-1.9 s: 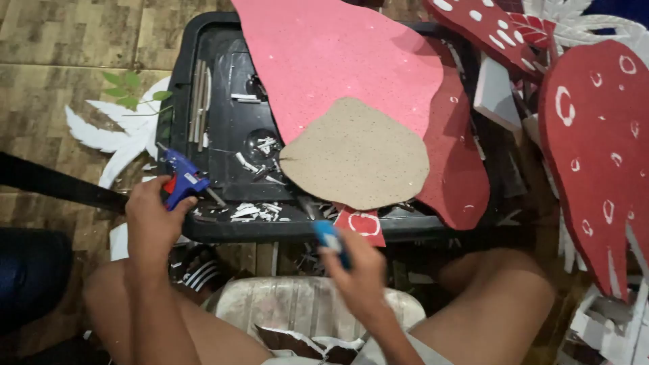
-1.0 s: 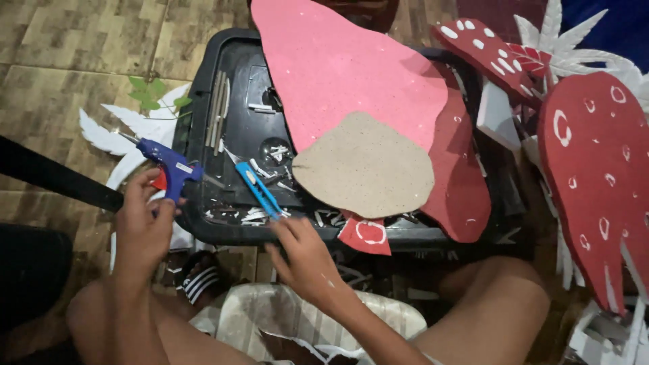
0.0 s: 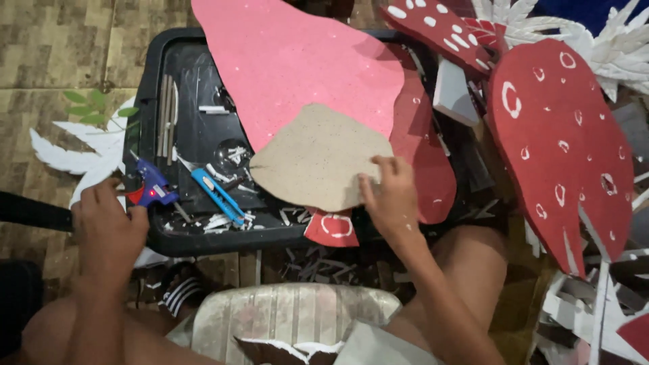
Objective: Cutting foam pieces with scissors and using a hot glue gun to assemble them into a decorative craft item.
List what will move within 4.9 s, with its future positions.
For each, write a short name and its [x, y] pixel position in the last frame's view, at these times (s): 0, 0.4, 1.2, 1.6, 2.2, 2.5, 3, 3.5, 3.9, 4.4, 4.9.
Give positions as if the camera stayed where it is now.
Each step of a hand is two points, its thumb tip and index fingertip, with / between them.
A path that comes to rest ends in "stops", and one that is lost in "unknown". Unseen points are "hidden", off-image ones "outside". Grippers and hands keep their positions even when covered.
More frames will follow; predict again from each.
tan foam mushroom with red stem: [322, 164] [323, 162] [315, 159] [313, 144] [302, 151] [295, 144] [298, 136] [306, 138] [309, 135] [307, 138] [303, 138]
left hand: [129, 210]/[114, 182] [294, 230]/[293, 230] [306, 236]/[303, 233] [304, 228]/[305, 225] [301, 235]/[296, 223] [292, 232]/[289, 211] [283, 228]/[283, 194] [285, 232]/[289, 196] [287, 232]/[289, 191] [294, 211]/[286, 187] [295, 204]/[286, 184]
right hand: [365, 175]/[373, 160] [374, 180]/[397, 154] [367, 185]/[389, 166] [373, 181]/[395, 160] [370, 184]/[385, 164] [372, 180]/[380, 166] [366, 183]/[379, 172] [373, 178]/[386, 163] [373, 176]/[389, 158] [369, 178]/[386, 160] [366, 178]/[382, 160]

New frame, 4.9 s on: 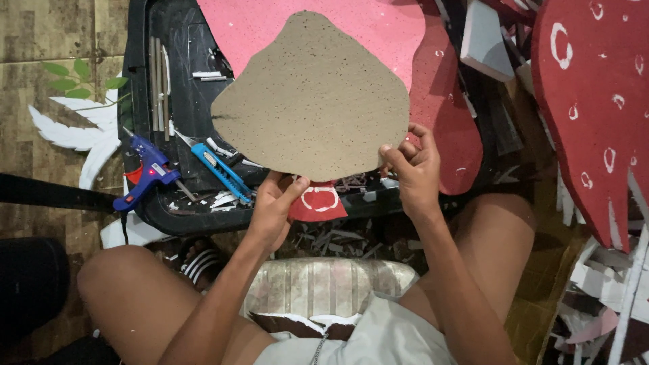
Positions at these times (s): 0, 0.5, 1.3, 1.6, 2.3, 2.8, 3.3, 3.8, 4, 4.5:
tan foam mushroom with red stem: [312, 105] [303, 113] [316, 110] [321, 111] [322, 101] [424, 76] [384, 84] [357, 91] [357, 89] [365, 85]
left hand: [306, 181]/[295, 159] [297, 187]/[296, 179] [303, 191]/[304, 182] [316, 191]/[306, 162] [316, 192]/[310, 166] [291, 175]/[289, 160] [324, 196]/[323, 181] [314, 187]/[316, 176] stops
right hand: [385, 150]/[402, 127] [374, 158]/[388, 136] [329, 187]/[337, 167] [332, 184]/[339, 172] [338, 183]/[343, 164] [394, 137]/[403, 130] [374, 149]/[383, 141] [355, 160]/[361, 153] [357, 160]/[363, 153] [364, 157]/[370, 146]

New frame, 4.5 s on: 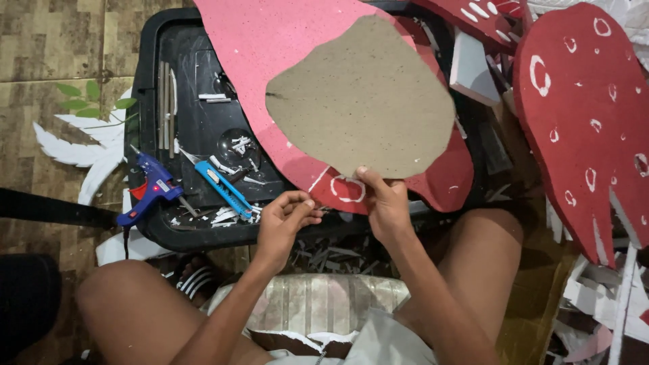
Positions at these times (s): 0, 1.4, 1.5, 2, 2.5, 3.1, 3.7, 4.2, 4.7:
tan foam mushroom with red stem: [360, 107] [354, 109] [354, 110] [351, 110] [305, 147] [318, 150] [320, 158] [317, 159] [315, 161]
left hand: [312, 202]/[311, 196] [318, 208]/[316, 197] [319, 209]/[316, 199] [321, 212]/[317, 203] [304, 203]/[297, 184] [303, 214]/[299, 198] [307, 215]/[297, 188] stops
right hand: [360, 174]/[365, 164] [362, 175]/[362, 167] [362, 174]/[360, 168] [360, 177]/[361, 173] [327, 202]/[330, 192] [321, 217]/[323, 202] [311, 220]/[322, 224] [310, 220]/[318, 221] [309, 228]/[319, 223]

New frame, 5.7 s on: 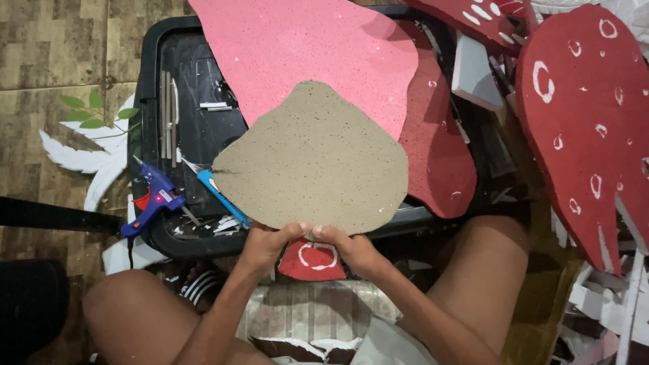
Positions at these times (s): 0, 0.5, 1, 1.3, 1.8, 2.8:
tan foam mushroom with red stem: [311, 167] [276, 150] [142, 154] [168, 147] [247, 138] [272, 138]
left hand: [299, 226]/[293, 194] [282, 211]/[269, 188] [218, 197]/[188, 191] [228, 190]/[194, 183] [273, 191]/[256, 180] [284, 193]/[277, 187]
right hand: [308, 231]/[317, 242] [318, 221]/[308, 217] [323, 212]/[322, 214] [322, 211]/[321, 214] [321, 206]/[330, 217] [325, 202]/[326, 216]

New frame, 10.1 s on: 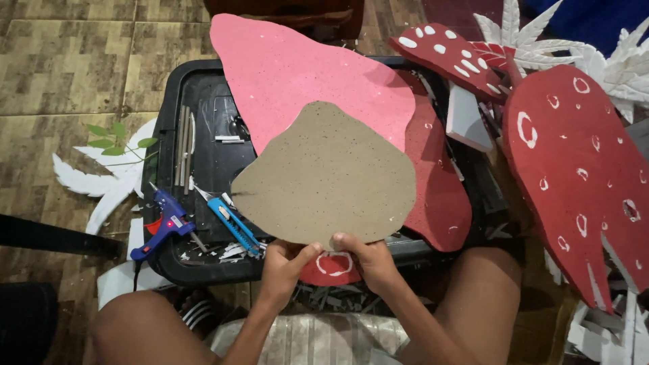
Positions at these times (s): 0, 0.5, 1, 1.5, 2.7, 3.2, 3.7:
tan foam mushroom with red stem: [326, 182] [320, 189] [310, 186] [314, 186] [326, 193] [378, 168] [366, 165]
left hand: [320, 244]/[323, 247] [316, 249]/[307, 226] [307, 241]/[298, 218] [314, 245]/[301, 219] [321, 249]/[323, 261] [327, 252]/[327, 246] [332, 255]/[333, 258]
right hand: [338, 237]/[342, 246] [332, 241]/[341, 250] [410, 202]/[390, 196] [394, 213]/[370, 198] [332, 251]/[330, 256] [370, 221]/[371, 212] [361, 223]/[358, 225]

